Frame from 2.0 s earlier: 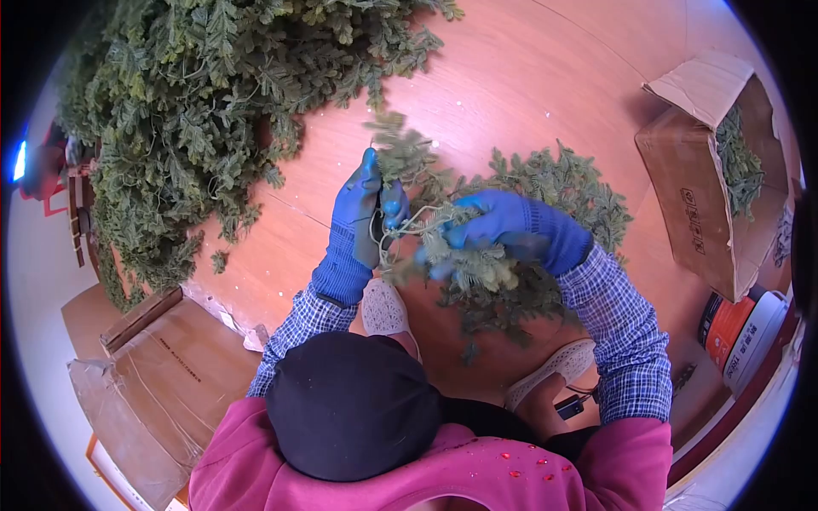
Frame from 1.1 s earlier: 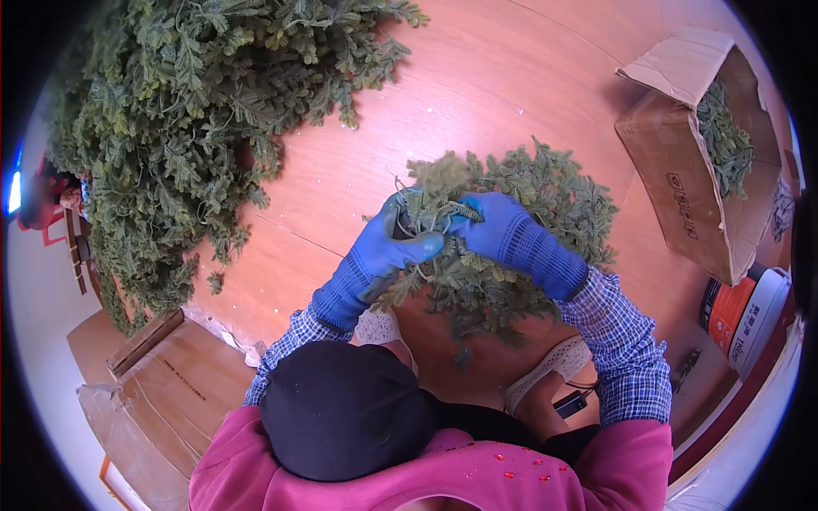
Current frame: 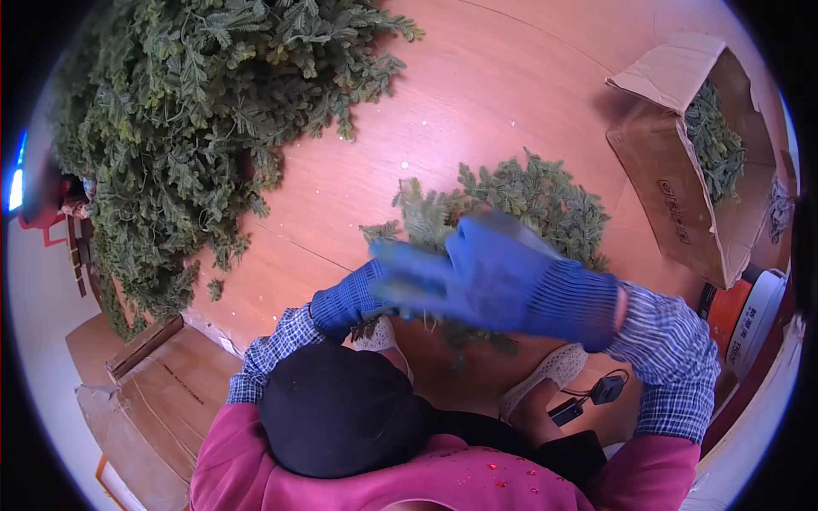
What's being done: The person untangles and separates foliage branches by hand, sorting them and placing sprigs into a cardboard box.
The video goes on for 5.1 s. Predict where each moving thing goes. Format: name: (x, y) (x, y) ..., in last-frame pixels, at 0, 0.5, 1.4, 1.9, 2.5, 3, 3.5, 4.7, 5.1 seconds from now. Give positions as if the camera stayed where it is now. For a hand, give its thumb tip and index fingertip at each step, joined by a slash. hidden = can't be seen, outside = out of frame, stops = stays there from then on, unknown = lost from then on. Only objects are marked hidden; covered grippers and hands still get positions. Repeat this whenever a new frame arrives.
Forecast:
green foliage branch: (406, 230) (352, 257) (365, 252) (285, 225) (351, 220) hidden hidden hidden hidden
green foliage branch: hidden hidden hidden hidden hidden hidden hidden (162, 142) (254, 281)
left hand: (431, 284)/(441, 286) (329, 230)/(357, 241) (338, 207)/(345, 189) (237, 203)/(241, 188) (297, 184)/(306, 162) (265, 263)/(282, 255) (326, 438)/(328, 440) (171, 176)/(182, 180) (239, 277)/(249, 275)
right hand: (443, 302)/(396, 292) (732, 147)/(740, 120) (402, 239)/(399, 217) (514, 265)/(492, 256) (355, 253)/(350, 214) (505, 250)/(505, 200) (505, 238)/(509, 195) (470, 234)/(455, 208) (453, 208)/(443, 185)

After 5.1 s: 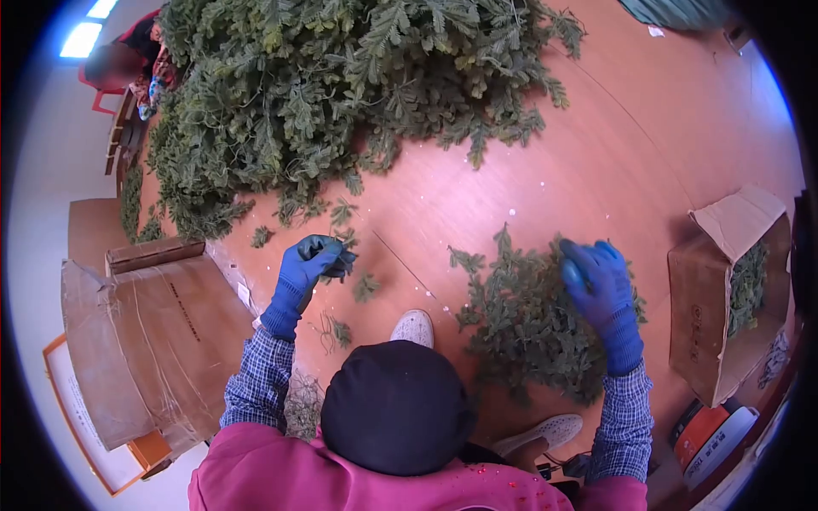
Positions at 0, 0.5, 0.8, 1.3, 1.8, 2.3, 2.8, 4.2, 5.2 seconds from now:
green foliage branch: (345, 255) (398, 236) (437, 233) (463, 234) (474, 265) (474, 229) (535, 293) hidden hidden
left hand: (333, 245)/(340, 248) (351, 227)/(369, 237) (382, 232)/(400, 255) (424, 220)/(440, 225) (434, 230)/(452, 221) (483, 239)/(488, 235) (530, 308)/(518, 315) (395, 123)/(381, 98) (402, 87)/(405, 92)
right hand: (567, 274)/(565, 252) (519, 236)/(515, 206) (482, 266)/(480, 234) (487, 265)/(483, 251) (470, 284)/(457, 284) (762, 307)/(775, 296) (526, 292)/(524, 284) (544, 331)/(539, 306) (514, 337)/(508, 305)

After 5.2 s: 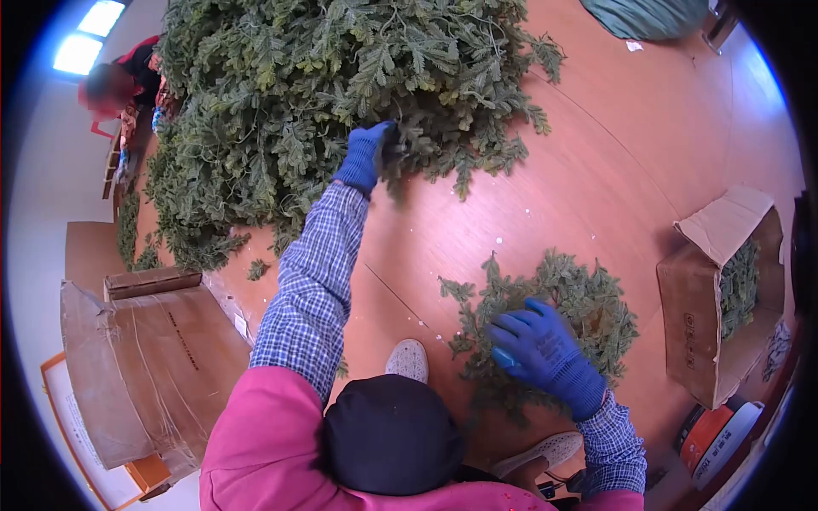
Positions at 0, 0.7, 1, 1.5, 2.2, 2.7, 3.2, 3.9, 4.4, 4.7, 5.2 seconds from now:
green foliage branch: (396, 160) (394, 256) (396, 254) (384, 227) (501, 284) (492, 283) (504, 284) (524, 316) (500, 326) (496, 316) hidden
left hand: (389, 124)/(392, 128) (365, 297)/(369, 285) (354, 269)/(358, 258) (309, 208)/(328, 208) (470, 259)/(490, 272) (476, 247)/(494, 256) (497, 262)/(513, 254) (510, 279)/(517, 292) (483, 263)/(488, 278) (489, 272)/(497, 278) (317, 329)/(309, 318)
right hand: (503, 361)/(496, 330) (506, 344)/(501, 320) (489, 323)/(485, 297) (529, 299)/(523, 271) (510, 273)/(488, 238) (531, 263)/(522, 229) (497, 315)/(497, 273) (746, 294)/(769, 274) (524, 336)/(508, 320) (475, 345)/(468, 325) (599, 366)/(604, 322)

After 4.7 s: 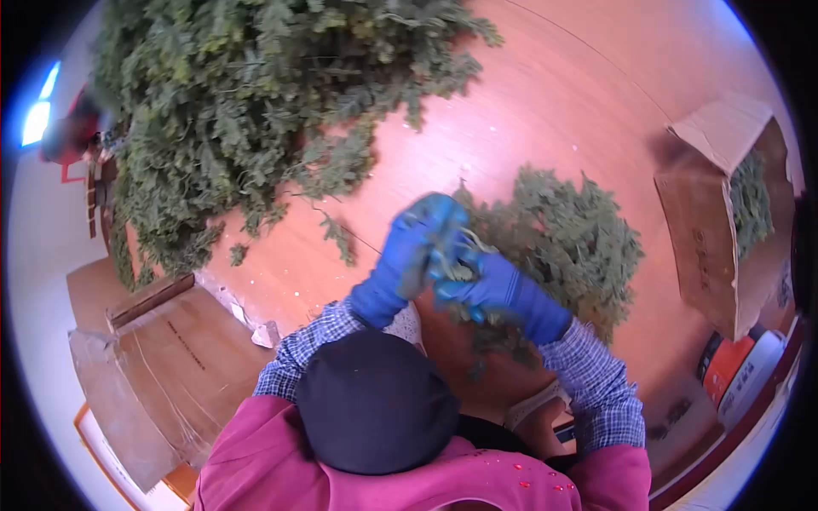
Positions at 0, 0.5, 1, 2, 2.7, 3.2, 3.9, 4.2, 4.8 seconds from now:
green foliage branch: (336, 162) (336, 162) (333, 168) (434, 184) (482, 193) (486, 211) (477, 210) (460, 210) (427, 203)
left hand: (438, 202)/(452, 208) (296, 300)/(287, 290) (295, 185)/(293, 165) (388, 180)/(405, 169) (416, 212)/(429, 191) (432, 187)/(433, 173) (427, 172)/(461, 163) (435, 160)/(463, 161) (384, 154)/(410, 150)
right hand: (441, 290)/(433, 268) (601, 297)/(599, 245) (592, 280)/(589, 238) (475, 194)/(451, 160) (501, 173)/(487, 171) (518, 141)/(482, 180) (515, 188)/(492, 173) (499, 197)/(481, 201) (467, 246)/(467, 235)

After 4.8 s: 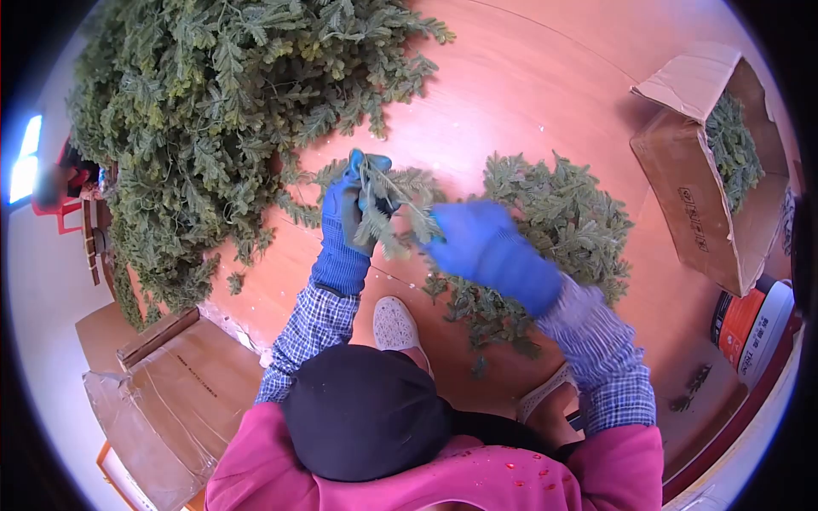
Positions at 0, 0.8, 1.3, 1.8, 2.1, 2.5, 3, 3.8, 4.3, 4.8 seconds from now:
green foliage branch: (394, 207) (441, 205) (452, 276) hidden hidden hidden hidden hidden hidden hidden
thin green foliage branch: hidden (313, 195) (313, 195) (313, 195) (316, 198) (309, 198) (357, 215) (400, 218) (310, 205) (477, 312)
left hand: (344, 166)/(370, 158) (402, 158)/(423, 170) (294, 223)/(305, 209) (304, 373)/(302, 367) (298, 177)/(296, 159) (308, 200)/(325, 191) (350, 223)/(380, 218) (358, 166)/(400, 156) (336, 232)/(360, 240) (475, 295)/(475, 314)
right hand: (435, 243)/(434, 232) (760, 172)/(775, 159) (470, 301)/(476, 280) (573, 287)/(573, 234) (526, 278)/(518, 232) (523, 256)/(518, 222) (480, 204)/(468, 146) (425, 234)/(416, 219) (753, 183)/(754, 152) (498, 310)/(480, 237)

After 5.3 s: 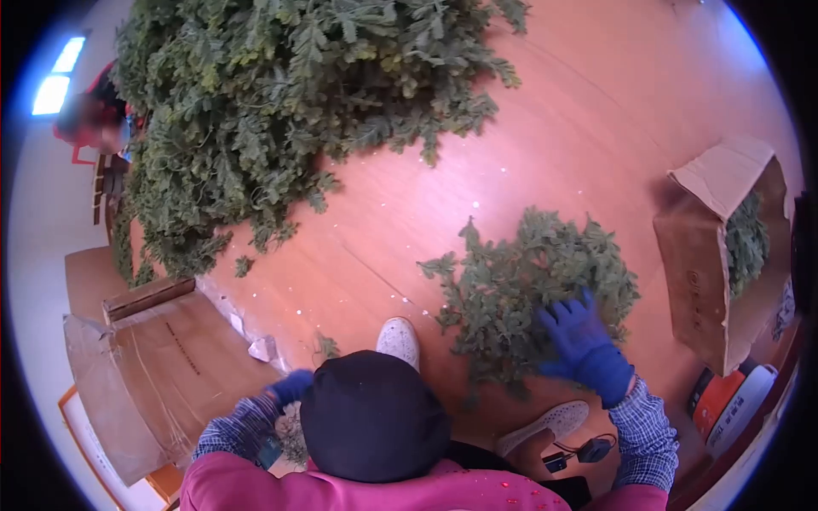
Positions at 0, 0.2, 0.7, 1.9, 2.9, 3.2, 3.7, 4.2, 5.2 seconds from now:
green foliage branch: hidden hidden hidden (458, 275) (463, 216) (461, 241) (424, 233) (459, 242) hidden
left hand: (318, 391)/(318, 386) (313, 405)/(312, 399) outside/(301, 8) (400, 275)/(421, 242) (444, 222)/(451, 184) (434, 231)/(447, 197) (396, 215)/(411, 188) (422, 211)/(447, 196) (325, 300)/(335, 297)
right hand: (548, 350)/(546, 307) (542, 363)/(538, 311) (514, 335)/(510, 303) (451, 248)/(436, 239) (419, 260)/(441, 252) (443, 273)/(460, 267) (584, 308)/(594, 307) (597, 306)/(599, 264) (789, 267)/(796, 249)

